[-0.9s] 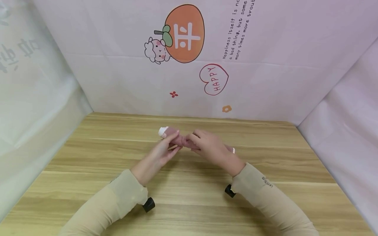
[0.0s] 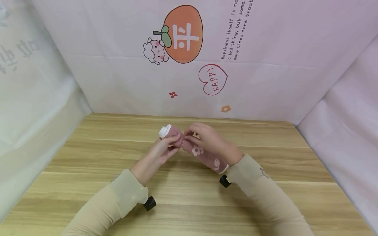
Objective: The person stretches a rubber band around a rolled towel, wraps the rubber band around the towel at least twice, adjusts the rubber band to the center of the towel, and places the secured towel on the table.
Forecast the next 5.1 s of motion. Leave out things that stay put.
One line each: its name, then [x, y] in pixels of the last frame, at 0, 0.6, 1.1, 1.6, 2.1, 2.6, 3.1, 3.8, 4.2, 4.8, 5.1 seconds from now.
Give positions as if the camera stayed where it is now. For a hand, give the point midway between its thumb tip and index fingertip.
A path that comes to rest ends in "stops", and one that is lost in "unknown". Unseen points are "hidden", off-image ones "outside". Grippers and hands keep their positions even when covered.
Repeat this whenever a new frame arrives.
rolled pink floral towel: [190, 147] [190, 148] [191, 151] [191, 151] [192, 152] [191, 153] [191, 152] [193, 154] [194, 155] [189, 150] [189, 149]
thin rubber band: [182, 141] [181, 142] [183, 144] [183, 145] [185, 145] [188, 149] [186, 144] [187, 146] [189, 146] [190, 149] [191, 149]
right hand: [189, 138] [187, 141] [190, 144] [189, 144] [191, 145] [195, 148] [192, 141] [195, 145] [197, 146] [200, 149] [200, 153]

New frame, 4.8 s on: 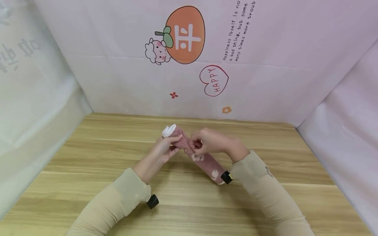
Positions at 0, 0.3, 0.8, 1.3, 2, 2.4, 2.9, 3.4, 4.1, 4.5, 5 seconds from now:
rolled pink floral towel: [190, 151] [190, 149] [191, 149] [191, 148] [192, 147] [191, 144] [189, 143] [188, 140] [189, 142] [193, 147] [192, 149]
thin rubber band: [191, 149] [192, 150] [192, 150] [192, 148] [193, 147] [192, 144] [189, 143] [187, 140] [188, 141] stops
right hand: [201, 150] [201, 154] [204, 154] [200, 148] [198, 146] [198, 145] [196, 143] [193, 142] [194, 149] [195, 140] [193, 144]

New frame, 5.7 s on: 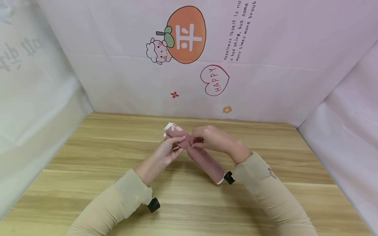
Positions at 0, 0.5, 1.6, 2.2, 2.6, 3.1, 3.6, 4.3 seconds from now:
rolled pink floral towel: [193, 151] [194, 152] [193, 150] [193, 150] [193, 149] [193, 148] [194, 147] [190, 142]
right hand: [196, 145] [198, 149] [203, 154] [200, 147] [200, 146] [201, 143] [201, 144] [199, 141]

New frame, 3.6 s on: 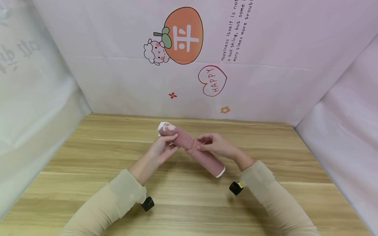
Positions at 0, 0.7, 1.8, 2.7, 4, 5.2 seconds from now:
left hand: [180, 133] [183, 136] [185, 136] [187, 139] [188, 139] [189, 141]

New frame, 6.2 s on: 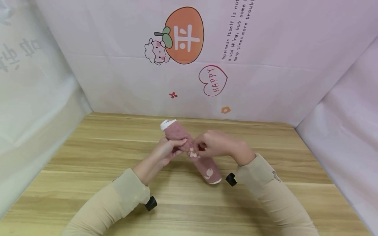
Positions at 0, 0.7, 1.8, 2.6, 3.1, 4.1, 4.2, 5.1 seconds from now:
rolled pink floral towel: [191, 150] [190, 147] [191, 142] [189, 142] [189, 142] [187, 142] [187, 142] [189, 145]
thin rubber band: [194, 149] [192, 145] [193, 142] [190, 143] [189, 143] [188, 143] [188, 143] [191, 147]
right hand: [203, 153] [198, 148] [201, 143] [199, 144] [197, 144] [192, 144] [191, 145] [196, 150]

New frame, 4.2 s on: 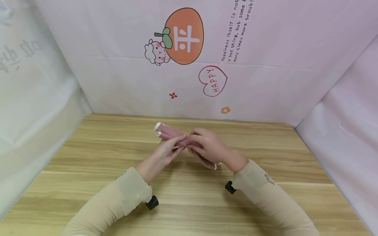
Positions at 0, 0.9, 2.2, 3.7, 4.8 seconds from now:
right hand: [191, 145] [196, 150] [197, 148] [197, 142] [199, 144]

